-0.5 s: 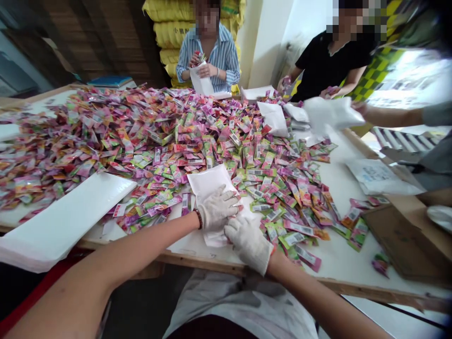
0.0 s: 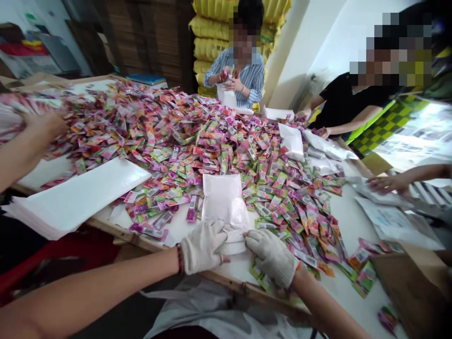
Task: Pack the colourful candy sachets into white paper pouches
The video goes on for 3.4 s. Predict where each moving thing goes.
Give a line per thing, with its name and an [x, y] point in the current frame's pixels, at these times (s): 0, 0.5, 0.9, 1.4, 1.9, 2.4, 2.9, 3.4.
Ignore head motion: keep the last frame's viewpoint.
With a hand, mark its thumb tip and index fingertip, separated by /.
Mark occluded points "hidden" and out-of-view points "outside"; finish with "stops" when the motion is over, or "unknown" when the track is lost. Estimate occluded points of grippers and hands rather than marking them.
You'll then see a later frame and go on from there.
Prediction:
white paper pouch: [224, 210] [224, 202] [245, 198] hidden hidden hidden hidden hidden
loose heap of candy sachets: [300, 250] [300, 250] [300, 250] [292, 253] [254, 215] [245, 199] [232, 172] [229, 178]
left hand: [227, 252]/[225, 238] [211, 219]/[206, 211] [221, 206]/[221, 205] [289, 282]/[292, 245] [206, 190]/[206, 185] [240, 219]/[244, 194] [219, 167]/[219, 147] [226, 221]/[227, 216]
right hand: [257, 251]/[247, 247] [241, 216]/[243, 202] [263, 202]/[255, 202] [296, 221]/[304, 215] [291, 203]/[290, 191] [252, 188]/[264, 179] [256, 162]/[259, 157] [295, 236]/[287, 226]

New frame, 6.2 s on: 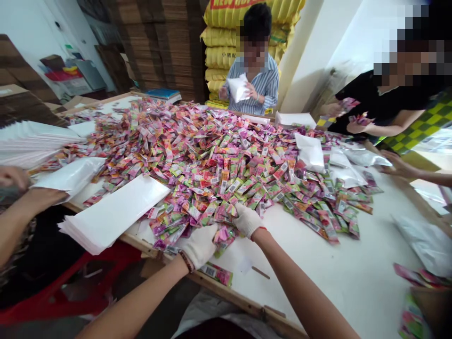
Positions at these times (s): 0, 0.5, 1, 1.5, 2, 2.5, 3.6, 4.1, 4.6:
bunch of colourful candy sachets: hidden [211, 230] [243, 233] [259, 252] [286, 216] [280, 215] [293, 240] [291, 227] [289, 235]
right hand: [234, 217]/[233, 209] [264, 227]/[262, 217] [273, 258]/[260, 244] [274, 259]/[273, 256] [297, 225]/[299, 222] [293, 220]/[291, 209] unknown

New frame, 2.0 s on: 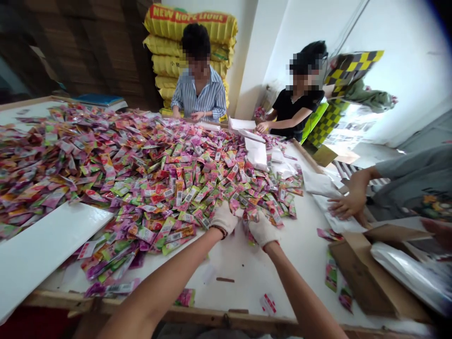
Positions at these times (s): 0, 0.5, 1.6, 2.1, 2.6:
bunch of colourful candy sachets: [242, 216] [236, 216] [249, 236] [245, 225] [245, 233]
right hand: [251, 221]/[252, 218] [248, 218]/[245, 208] unknown

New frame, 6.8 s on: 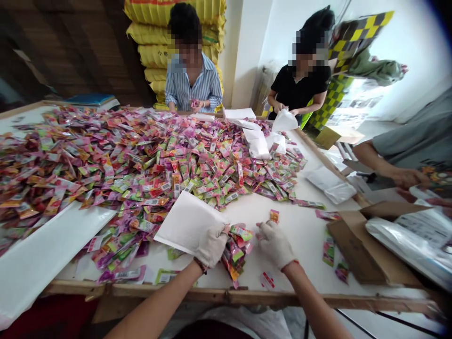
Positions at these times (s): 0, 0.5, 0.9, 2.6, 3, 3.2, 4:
white paper pouch: [202, 221] [206, 223] [244, 196] [259, 230] [258, 231] [260, 228] [253, 231]
bunch of colourful candy sachets: [240, 223] [243, 184] [253, 157] hidden hidden hidden hidden
right hand: [255, 235]/[250, 228] [257, 191]/[250, 181] [271, 165]/[269, 144] [263, 262]/[260, 260] [257, 271]/[253, 270] [260, 279]/[252, 276] [281, 282]/[271, 269]

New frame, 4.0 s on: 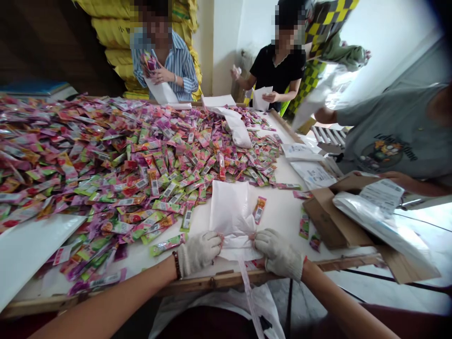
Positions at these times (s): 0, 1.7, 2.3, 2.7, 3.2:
white paper pouch: [232, 218] [278, 151] stops
bunch of colourful candy sachets: hidden [219, 181] [226, 213] [229, 213] [209, 200]
left hand: [219, 259]/[222, 252] [219, 186]/[209, 170] [215, 214]/[214, 213] [224, 223]/[225, 221] [198, 202]/[203, 196]
right hand: [262, 260]/[253, 250] [225, 187]/[229, 179] [254, 209]/[250, 212] [220, 189]/[220, 186] [243, 191]/[239, 186]

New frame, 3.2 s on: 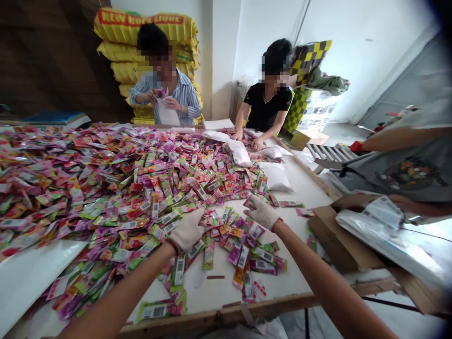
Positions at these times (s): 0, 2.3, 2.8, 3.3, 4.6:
bunch of colourful candy sachets: [213, 221] [234, 228] [246, 228] [241, 224] [234, 219]
left hand: [202, 224]/[207, 217] [235, 236]/[237, 232] [246, 234]/[243, 231] [239, 231]/[237, 227] [238, 224]/[237, 213]
right hand: [247, 211]/[243, 205] [236, 235]/[239, 231] [256, 217]/[263, 220] [267, 242]/[265, 236] [288, 259]/[279, 248]

